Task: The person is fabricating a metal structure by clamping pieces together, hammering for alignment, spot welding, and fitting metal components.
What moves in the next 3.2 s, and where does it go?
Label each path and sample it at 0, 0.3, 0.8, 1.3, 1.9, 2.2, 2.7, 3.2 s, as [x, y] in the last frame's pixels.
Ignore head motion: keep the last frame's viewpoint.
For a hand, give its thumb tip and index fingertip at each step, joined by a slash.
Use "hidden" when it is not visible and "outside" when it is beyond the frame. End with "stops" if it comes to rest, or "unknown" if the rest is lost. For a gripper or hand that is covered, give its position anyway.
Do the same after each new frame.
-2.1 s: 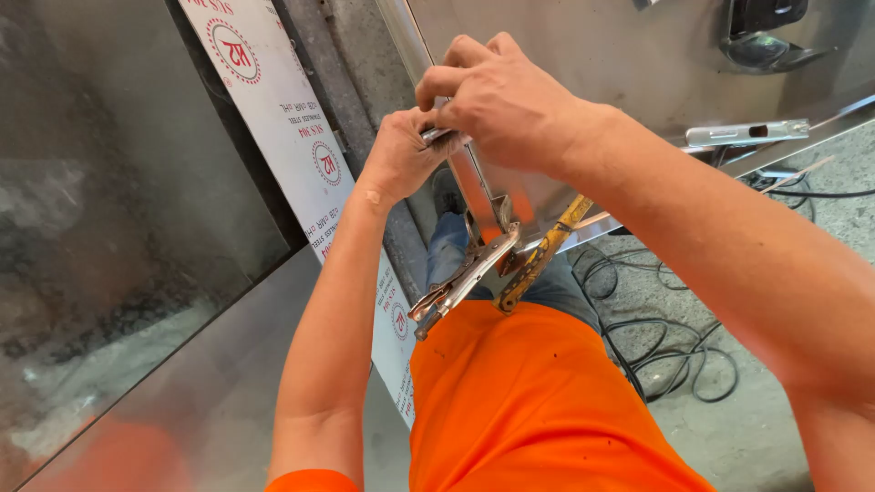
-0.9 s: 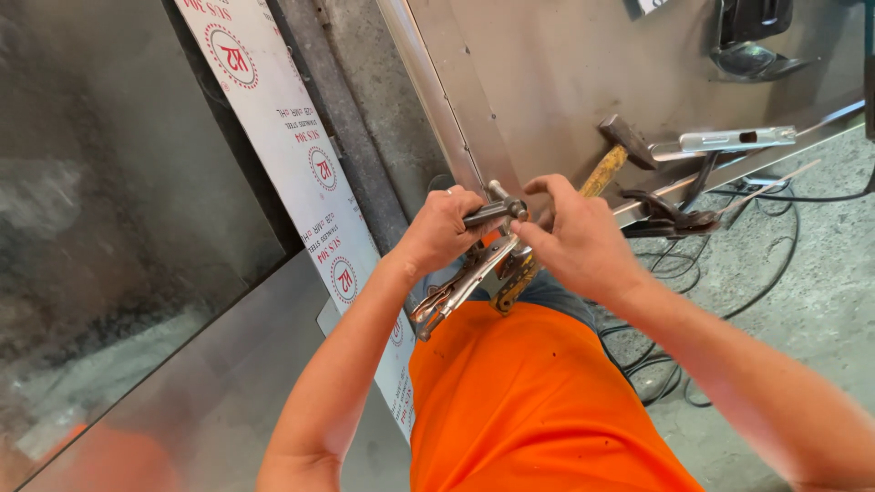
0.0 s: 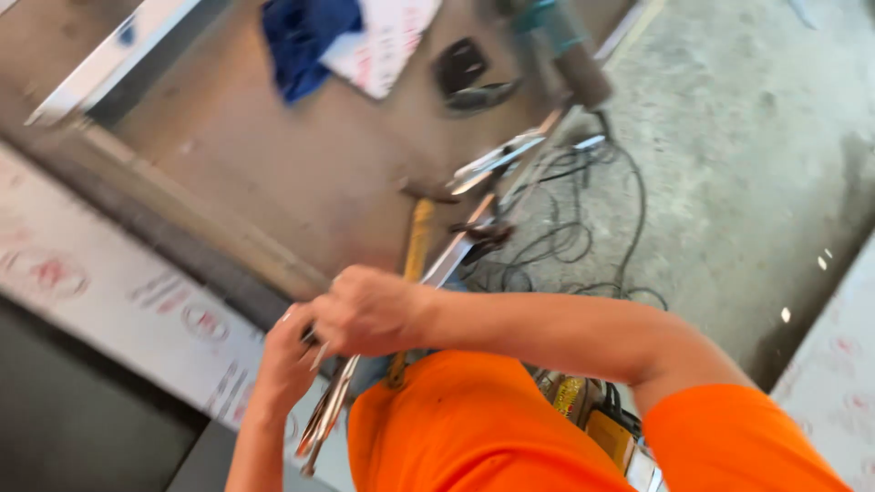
dark metal C-clamp: [310, 336] [303, 351] [394, 337] stops
yellow-handled hammer: [413, 267] [413, 267] [413, 267] [483, 280] [465, 333] [463, 334] [453, 318] [468, 329]
black welding electrode holder with rod: [483, 235] [483, 235] [483, 235] [559, 243] [565, 253] [531, 271] [473, 265] [491, 268]
left hand: [332, 335]/[324, 321] [325, 344]/[320, 339] [481, 408]/[459, 394] [502, 386]/[476, 367] [466, 420]/[426, 390] [464, 423]/[432, 411] [459, 398]/[425, 373] [477, 414]/[438, 383]
right hand: [333, 333]/[349, 327] [334, 335]/[345, 330] [520, 279]/[532, 256] [542, 258]/[546, 234] [558, 282]/[549, 262] [527, 286]/[517, 263] [486, 282]/[478, 258] [500, 283]/[497, 266]

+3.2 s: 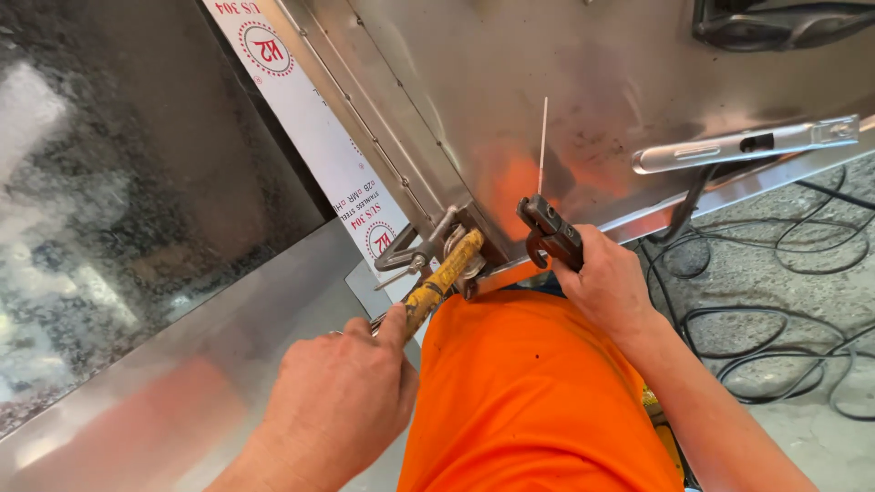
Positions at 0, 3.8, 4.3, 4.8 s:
yellow-handled hammer: [437, 284] hidden hidden [453, 273]
black welding electrode holder with rod: [552, 234] [538, 254] [557, 257] [643, 206]
right hand: [555, 254]/[567, 235] [560, 319]/[571, 286] [571, 319]/[581, 285] [616, 275]/[634, 251]

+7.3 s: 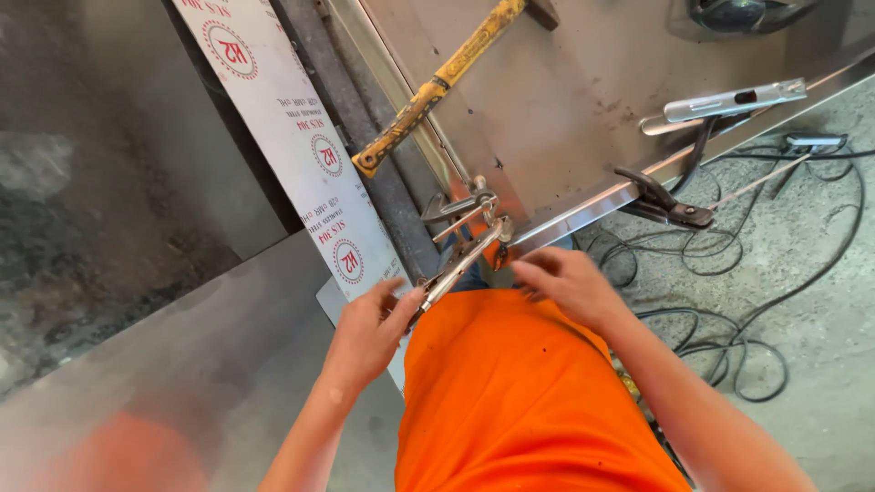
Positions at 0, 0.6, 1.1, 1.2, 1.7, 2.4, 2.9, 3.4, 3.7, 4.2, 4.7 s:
dark metal C-clamp: [457, 206] [457, 206] [457, 206] [457, 206] [457, 206] [478, 189] [500, 181] [516, 220] [527, 241] [535, 247] [517, 265]
silver locking pliers: [459, 265] [467, 267] [497, 283] [514, 297] outside [550, 16] stops
left hand: [416, 291]/[413, 294] [420, 289]/[406, 313] [429, 301]/[417, 318] [444, 325]/[431, 335] [443, 191]/[415, 172] [463, 166]/[470, 187] [486, 165]/[488, 191] [497, 207]/[499, 228] [502, 231]/[494, 251] [511, 259]/[506, 270] [530, 290]/[514, 281]
right hand: [520, 268]/[517, 269] [457, 263]/[451, 291] [481, 282]/[475, 311] [507, 293]/[502, 321] outside [452, 205]/[464, 222] [568, 140]/[555, 134] [553, 196]/[540, 159] [568, 227]/[566, 190] [559, 245]/[564, 192] [527, 248]/[525, 228]

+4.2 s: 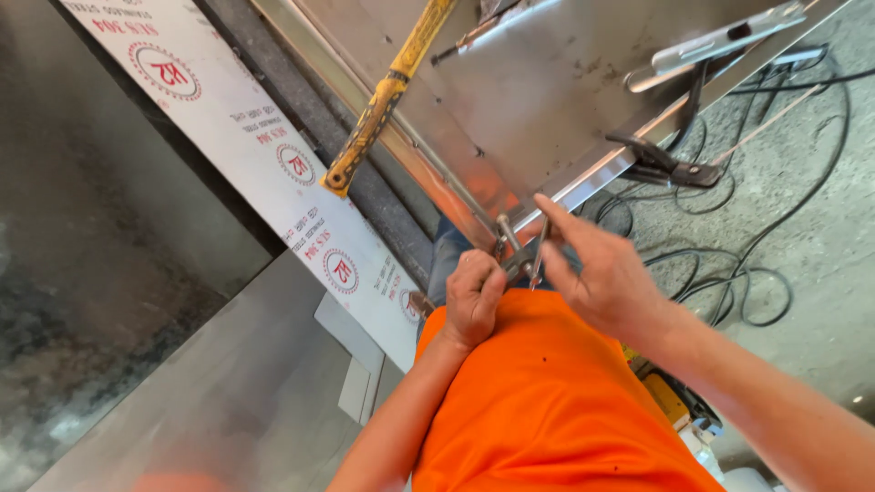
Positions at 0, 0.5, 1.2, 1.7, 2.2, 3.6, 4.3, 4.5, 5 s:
dark metal C-clamp: [520, 254] [493, 276] [459, 249] [489, 245] [504, 249] [470, 258] [471, 250] [471, 251] [486, 244]
left hand: [497, 270]/[494, 281] [521, 297]/[504, 290] [483, 264]/[478, 248] [509, 264]/[495, 249] [504, 272]/[493, 262] [478, 198]/[497, 197] stops
right hand: [544, 255]/[541, 201] [511, 261]/[506, 240] [498, 254]/[480, 194] [525, 257]/[511, 238] [527, 279]/[543, 241] [511, 271]/[507, 240] [481, 276]/[482, 215] [477, 259]/[472, 219] [541, 193]/[536, 195]

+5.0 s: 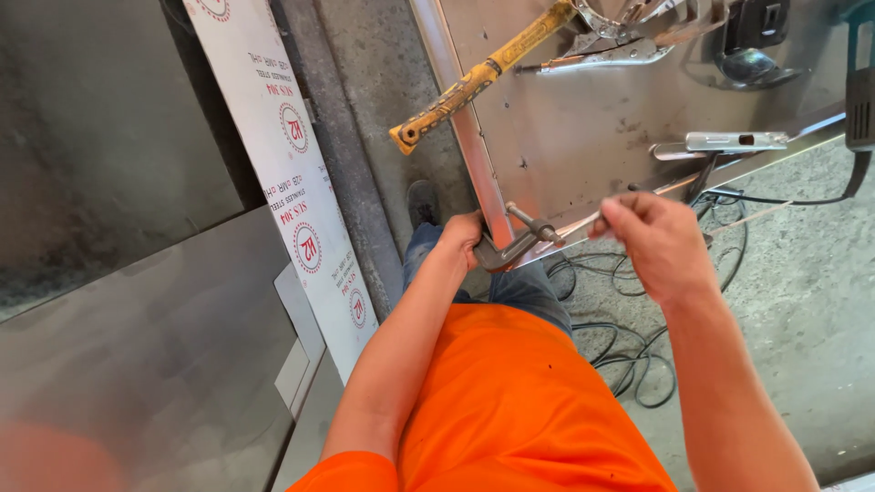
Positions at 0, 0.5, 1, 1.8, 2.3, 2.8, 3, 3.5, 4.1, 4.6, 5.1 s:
dark metal C-clamp: [517, 245] [518, 239] [516, 243] [516, 247] [529, 246] [505, 251] [503, 256] [507, 253] [520, 248] [537, 235] [545, 214]
left hand: [491, 208]/[506, 214] [491, 205]/[509, 210] [493, 204]/[511, 213] [494, 206]/[508, 212] [480, 203]/[489, 218] [496, 202]/[507, 212] [494, 199]/[504, 208] [492, 202]/[509, 215] [492, 204]/[507, 212] [477, 197]/[489, 210] [467, 210]/[477, 218]
right hand: [601, 212]/[590, 213] [544, 264]/[563, 204] [524, 268]/[528, 214] [524, 299]/[540, 254] [584, 238]/[594, 242] [516, 289]/[500, 273] [503, 328]/[504, 298] [500, 262]/[515, 210] [565, 265]/[603, 204] [600, 249]/[621, 214] [624, 169]/[629, 154]

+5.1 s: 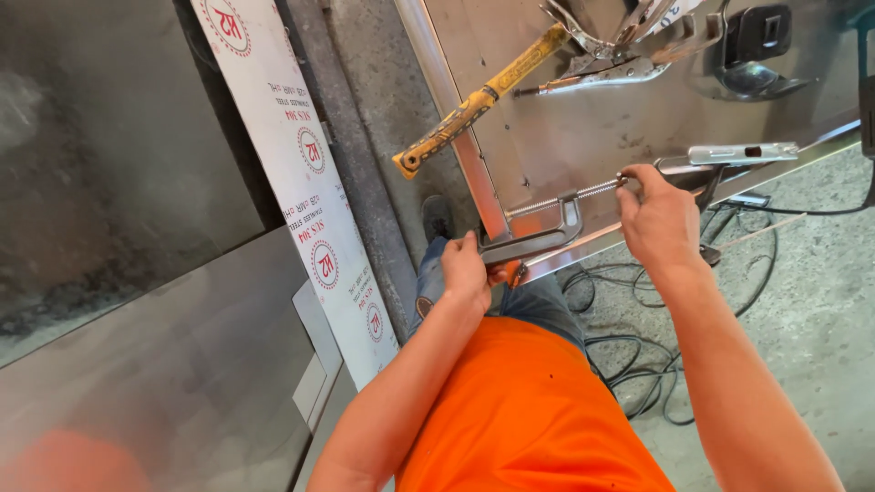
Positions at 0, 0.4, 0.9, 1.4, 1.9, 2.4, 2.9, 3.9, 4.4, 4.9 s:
dark metal C-clamp: [544, 235] [564, 245] [584, 246] [572, 238] [565, 240] [549, 297] [554, 295] [558, 295] [585, 298] [593, 300]
left hand: [469, 231]/[479, 239] [493, 263]/[503, 268] [558, 309]/[585, 315] [563, 302]/[591, 304] [523, 270]/[559, 278] [517, 271]/[530, 270] [523, 277]/[542, 274] [514, 250]/[529, 266] [532, 249]/[521, 261] [491, 232]/[522, 235]
right hand: [620, 191]/[625, 176] [599, 162]/[620, 147] [566, 165]/[576, 147] [532, 170]/[536, 147] [545, 184]/[557, 169] [564, 300]/[576, 289] [566, 299]/[577, 284] [589, 311]/[597, 312] [617, 318]/[620, 321] [624, 331]/[626, 336]

